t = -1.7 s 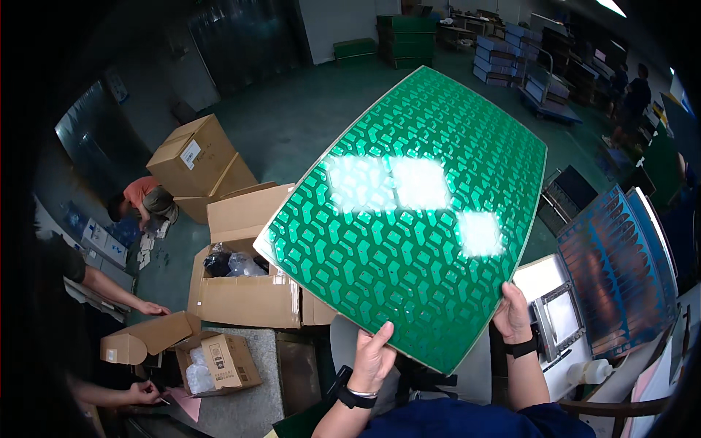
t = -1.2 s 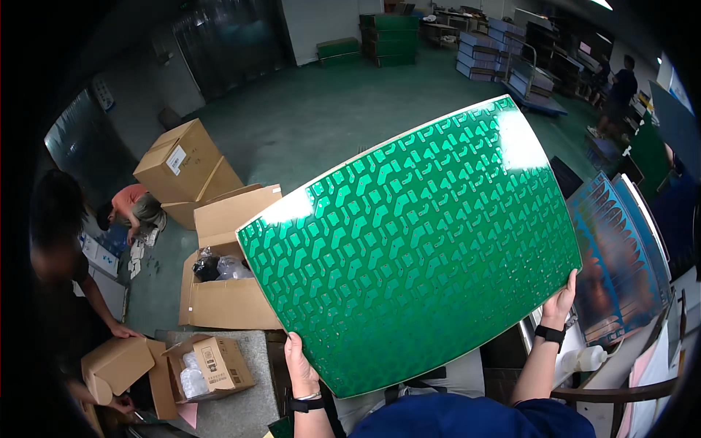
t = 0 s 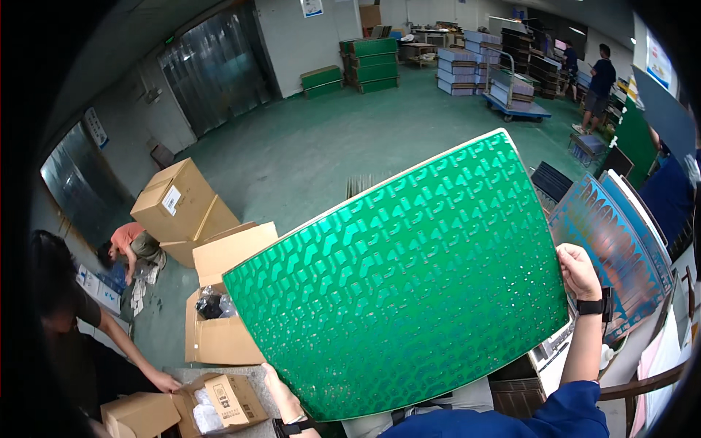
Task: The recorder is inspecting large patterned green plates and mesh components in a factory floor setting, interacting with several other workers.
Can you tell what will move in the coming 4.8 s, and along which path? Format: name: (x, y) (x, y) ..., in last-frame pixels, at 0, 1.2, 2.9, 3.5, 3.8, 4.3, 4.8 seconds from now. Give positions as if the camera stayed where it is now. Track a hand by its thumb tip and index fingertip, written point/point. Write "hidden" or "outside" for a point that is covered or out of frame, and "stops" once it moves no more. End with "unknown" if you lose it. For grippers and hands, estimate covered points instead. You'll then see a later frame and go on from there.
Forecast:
green patterned circuit board: (407, 279) (416, 313) (377, 282) (378, 267) (392, 260) (397, 264) (402, 262)
left hand: (261, 363)/(278, 354) (291, 357)/(314, 347) (275, 350)/(289, 338) (265, 361)/(279, 350) (265, 362)/(277, 350) (274, 365)/(280, 353) (277, 358)/(287, 347)
right hand: (562, 250)/(556, 257) (556, 243)/(545, 230) (525, 270)/(512, 260) (511, 286)/(503, 269) (508, 290)/(500, 269) (500, 292)/(493, 268) (498, 277)/(490, 257)

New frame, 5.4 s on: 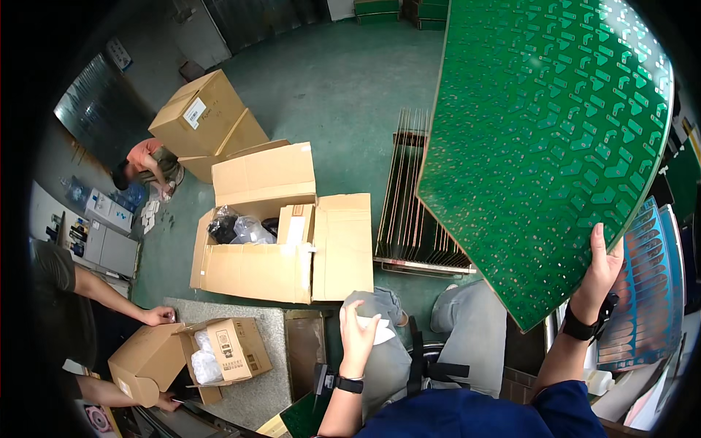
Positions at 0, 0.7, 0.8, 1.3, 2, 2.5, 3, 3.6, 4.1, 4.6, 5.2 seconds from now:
green patterned circuit board: (542, 142) (454, 169) (450, 176) (447, 175) hidden hidden hidden hidden hidden hidden hidden
green patterned circuit board: hidden hidden hidden hidden hidden (442, 174) (491, 198) (473, 239) (476, 252) (472, 245) (470, 200)
small white cloth: (379, 331) (363, 332) (365, 332) (366, 334) (370, 336) (380, 322) (372, 316) hidden hidden hidden hidden
left hand: (367, 316)/(362, 305) (350, 316)/(354, 310) (350, 316)/(354, 311) (353, 318)/(358, 316) (356, 323)/(360, 321) (365, 314)/(368, 311) (360, 299)/(370, 299) (375, 317)/(390, 309) (352, 325)/(363, 317) (342, 325)/(349, 311) (355, 341)/(358, 326)
right hand: (596, 225)/(596, 210) (470, 183)/(474, 171) (465, 186)/(469, 173) (460, 171)/(459, 160) (426, 204)/(431, 188) (434, 195)/(437, 194) (603, 203)/(592, 189) (607, 251)/(591, 247) (599, 246)/(576, 248) (588, 249)/(567, 254) (610, 214)/(592, 210)

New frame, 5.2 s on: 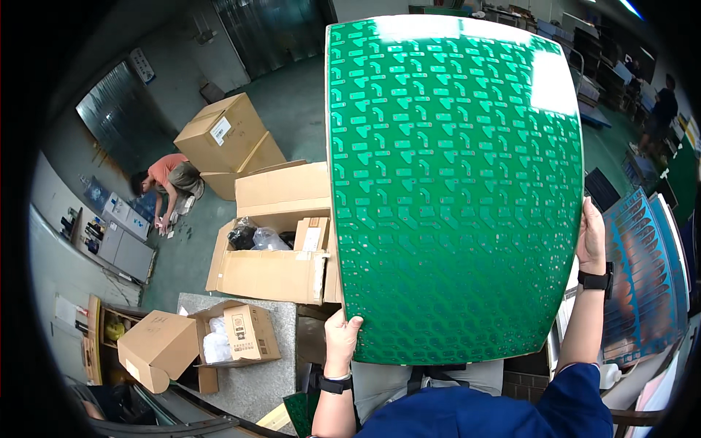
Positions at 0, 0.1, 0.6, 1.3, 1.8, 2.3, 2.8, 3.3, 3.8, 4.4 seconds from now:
green patterned circuit board: (455, 192) (465, 188) (480, 185) (447, 132) (457, 262) (426, 244) (441, 223) (438, 226) (432, 228) (432, 198)
small white cloth: hidden hidden (331, 301) (369, 284) hidden hidden hidden hidden (336, 315) hidden
left hand: (359, 317)/(363, 309) (364, 317)/(368, 310) (314, 272)/(325, 272) (344, 252)/(369, 245) (338, 264)/(325, 238) (316, 267)/(302, 242) (335, 291)/(353, 289) (331, 292)/(346, 285) (316, 296)/(347, 291) (328, 299)/(351, 304)
right hand: (587, 198)/(570, 197) (592, 192)/(574, 190) (598, 218)/(584, 210) (623, 207)/(622, 189) (580, 196)/(554, 173) (557, 236)/(542, 227) (554, 246)/(541, 237) (549, 243)/(536, 237) (548, 239)/(536, 231) (544, 252)/(534, 245)

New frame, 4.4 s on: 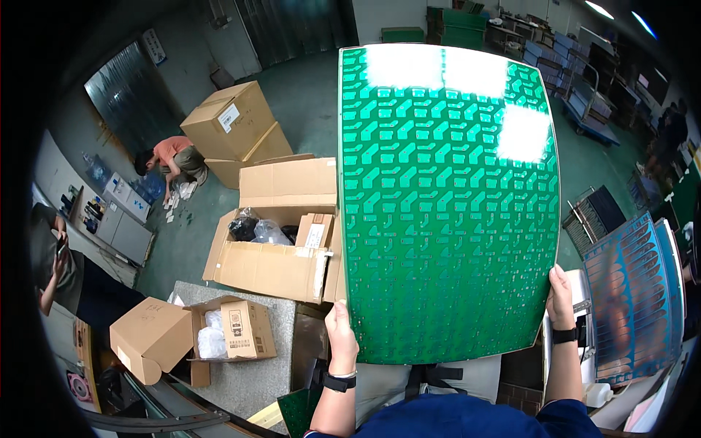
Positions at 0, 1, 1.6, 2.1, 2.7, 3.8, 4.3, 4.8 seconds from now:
green patterned circuit board: (447, 206) (444, 197) (524, 151) (471, 172) (456, 190) hidden hidden hidden
green patterned circuit board: hidden hidden hidden hidden hidden hidden (447, 188) (507, 222)
left hand: (333, 302)/(356, 308) (334, 299)/(347, 311) (366, 300)/(369, 300) (369, 304)/(371, 304) (365, 306)/(367, 306) (366, 311)/(369, 310) (371, 305)/(373, 304) (395, 276)/(418, 285)
right hand: (552, 269)/(542, 261) (551, 284)/(539, 272) (580, 218)/(577, 205) (487, 199)/(490, 190) (466, 200)/(467, 190) (434, 230)/(438, 221) (462, 200)/(463, 207) (609, 261)/(595, 254)

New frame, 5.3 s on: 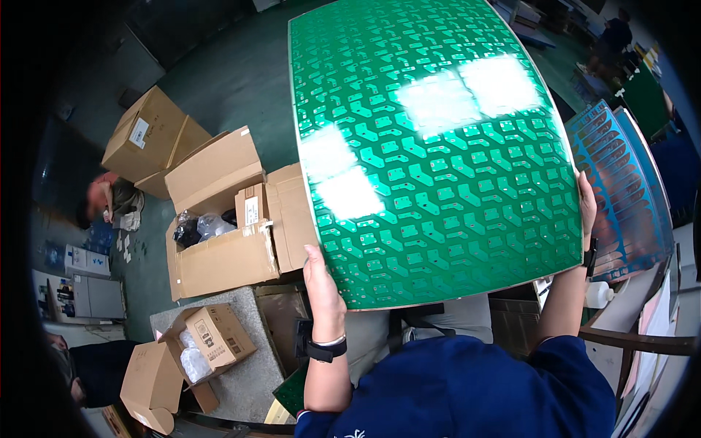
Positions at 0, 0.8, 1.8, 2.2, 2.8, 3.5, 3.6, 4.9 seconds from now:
green patterned circuit board: (433, 148) (426, 141) (421, 99) (395, 86) (444, 216) (396, 179) (395, 181) (414, 174)
small white cloth: hidden hidden (297, 276) (276, 256) hidden hidden hidden hidden
left hand: (305, 246)/(334, 235) (288, 256)/(302, 241) (268, 251)/(293, 257) (243, 203)/(261, 193) (242, 206)/(265, 171) (276, 222)/(247, 187) (276, 220)/(248, 186) (282, 226)/(287, 212)
right hand: (579, 172)/(556, 158) (572, 171)/(539, 153) (569, 139)/(549, 135) (561, 152)/(541, 151) (554, 111)/(545, 99) (547, 155)/(523, 137) (548, 156)/(523, 137) (533, 162)/(510, 139)

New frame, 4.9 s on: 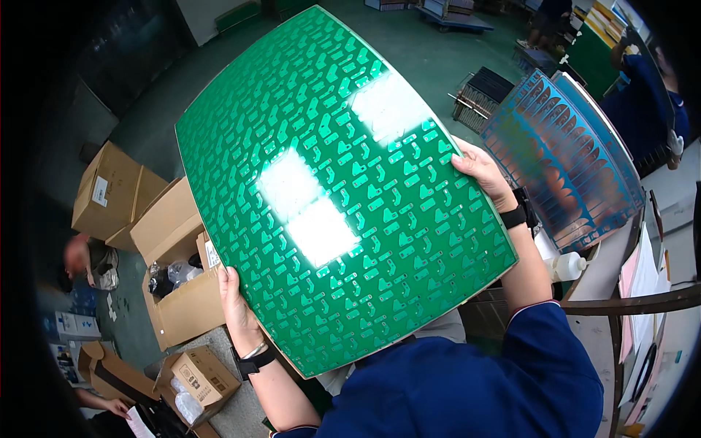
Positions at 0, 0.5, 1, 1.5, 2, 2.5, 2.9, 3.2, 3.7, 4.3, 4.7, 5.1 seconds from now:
green patterned circuit board: (334, 197) (305, 161) (279, 146) (306, 151) (354, 75) (309, 114) (302, 141) (307, 139) hidden hidden hidden hidden
green patterned circuit board: hidden hidden hidden hidden hidden hidden hidden hidden hidden (295, 151) (341, 118) (295, 120)
left hand: (230, 267)/(234, 254) (232, 271)/(239, 263) (238, 280)/(240, 267) (242, 259)/(251, 258) (285, 291)/(284, 277) (289, 287)/(290, 279) (287, 289)/(289, 283) (287, 293)/(290, 287) (288, 293)/(291, 287) (289, 290)/(293, 286) (288, 275)/(289, 269) (298, 257)/(285, 238)
right hand: (453, 157)/(430, 138) (452, 181)/(430, 159) (449, 181)/(434, 157) (460, 167)/(445, 154) (438, 99)/(430, 89) (334, 114)/(334, 102) (315, 144)/(313, 131) (314, 135)/(313, 125) (315, 178)/(309, 162) (306, 160)/(311, 160) (443, 110)/(431, 115) (422, 183)/(406, 171)

